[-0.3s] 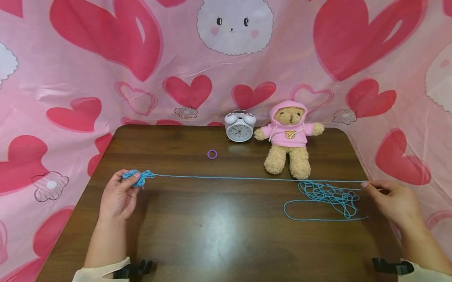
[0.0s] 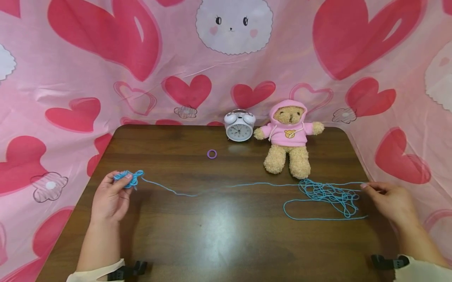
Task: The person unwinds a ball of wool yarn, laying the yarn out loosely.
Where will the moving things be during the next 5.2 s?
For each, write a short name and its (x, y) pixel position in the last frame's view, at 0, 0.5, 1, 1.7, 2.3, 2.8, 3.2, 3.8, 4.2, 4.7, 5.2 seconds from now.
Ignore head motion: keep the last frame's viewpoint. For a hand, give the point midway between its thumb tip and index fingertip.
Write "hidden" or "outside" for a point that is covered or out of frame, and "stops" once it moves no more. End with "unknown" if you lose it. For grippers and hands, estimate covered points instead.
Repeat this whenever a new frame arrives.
blue wool yarn: (129, 179) (130, 179) (143, 176) (147, 175) (153, 174) (160, 172) (168, 173) (179, 170) (185, 169) stops
left hand: (121, 176) (123, 177) (138, 174) (142, 172) (147, 171) (155, 170) (163, 170) (176, 166) (182, 165) stops
right hand: (369, 187) (364, 192) (365, 194) (356, 185) (334, 178) (306, 176) (281, 177) (244, 180) (226, 182) (208, 178) (206, 177)

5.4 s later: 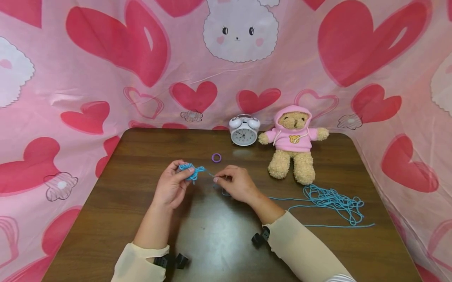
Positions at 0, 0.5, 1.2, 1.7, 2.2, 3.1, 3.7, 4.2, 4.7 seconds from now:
blue wool yarn: (191, 172) (188, 171) (184, 173) (181, 173) (176, 174) (167, 178) (160, 178) stops
left hand: (187, 167) (184, 169) (181, 169) (178, 170) (172, 171) (163, 174) (155, 174) (152, 174) (149, 175)
right hand: (214, 180) (231, 181) (254, 181) (271, 183) (289, 182) (327, 185) (353, 188) (370, 190) (376, 191)

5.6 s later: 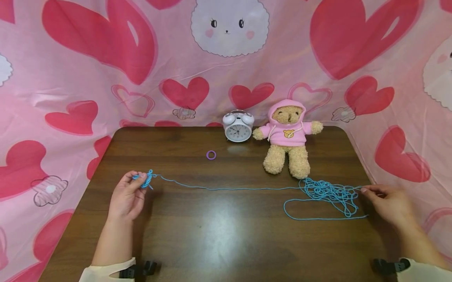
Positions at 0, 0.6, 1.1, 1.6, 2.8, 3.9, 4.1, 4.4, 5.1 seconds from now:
blue wool yarn: (145, 179) (150, 179) (151, 179) (152, 179) (159, 179) (182, 176) (187, 176) (195, 176) (202, 176)
left hand: (138, 175) (142, 175) (143, 175) (144, 175) (152, 175) (178, 171) (183, 171) (192, 171) (199, 171)
right hand: (368, 192) (374, 195) (366, 189) (348, 183) (289, 179) (242, 178) (236, 178) (225, 178) (212, 177)

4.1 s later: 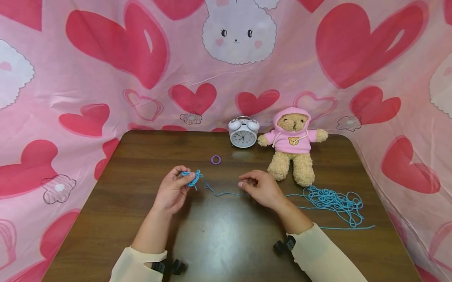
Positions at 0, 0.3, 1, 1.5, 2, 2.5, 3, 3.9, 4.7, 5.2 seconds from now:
blue wool yarn: (192, 179) (200, 179) (207, 180) (206, 180) (200, 179) (195, 179) (192, 178) (182, 179) (175, 179) (170, 182)
left hand: (189, 174) (197, 174) (205, 174) (203, 175) (197, 174) (190, 174) (186, 174) (176, 174) (167, 174) (160, 176)
right hand: (240, 183) (229, 182) (216, 181) (222, 181) (236, 179) (252, 177) (267, 179) (298, 179) (330, 184) (351, 189)

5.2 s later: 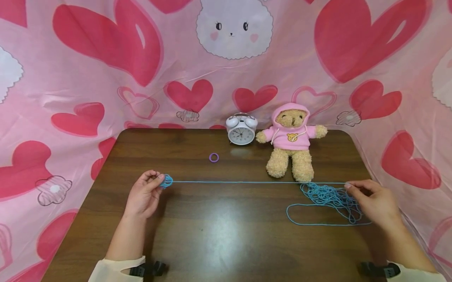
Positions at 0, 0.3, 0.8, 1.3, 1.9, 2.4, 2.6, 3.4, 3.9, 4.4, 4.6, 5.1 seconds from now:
blue wool yarn: (166, 181) (164, 181) (161, 176) (150, 176) (158, 176) (167, 176) (167, 176) (168, 176) (172, 176) (175, 175) (176, 175) (179, 175)
left hand: (157, 175) (152, 176) (148, 174) (139, 172) (149, 173) (159, 175) (159, 175) (160, 174) (164, 174) (167, 173) (169, 172) (171, 173)
right hand: (351, 186) (357, 189) (363, 195) (365, 199) (363, 199) (363, 199) (364, 198) (344, 184) (317, 180) (287, 179) (277, 180) (248, 183)

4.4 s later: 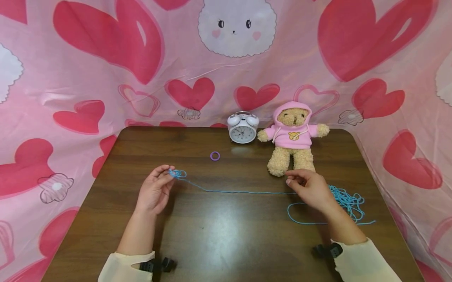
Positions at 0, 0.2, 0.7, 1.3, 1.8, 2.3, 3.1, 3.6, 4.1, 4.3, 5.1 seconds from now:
blue wool yarn: (177, 174) (178, 173) (180, 174) (186, 175) (193, 177) (200, 181) (195, 176) (190, 174) (184, 174) (182, 173) (180, 171)
left hand: (169, 172) (171, 171) (173, 171) (179, 172) (187, 175) (193, 177) (184, 173) (181, 172) (175, 172) (173, 172) (167, 170)
right hand: (289, 178) (278, 179) (249, 182) (222, 185) (207, 186) (205, 187) (217, 188) (234, 184) (248, 185) (255, 186) (277, 186)

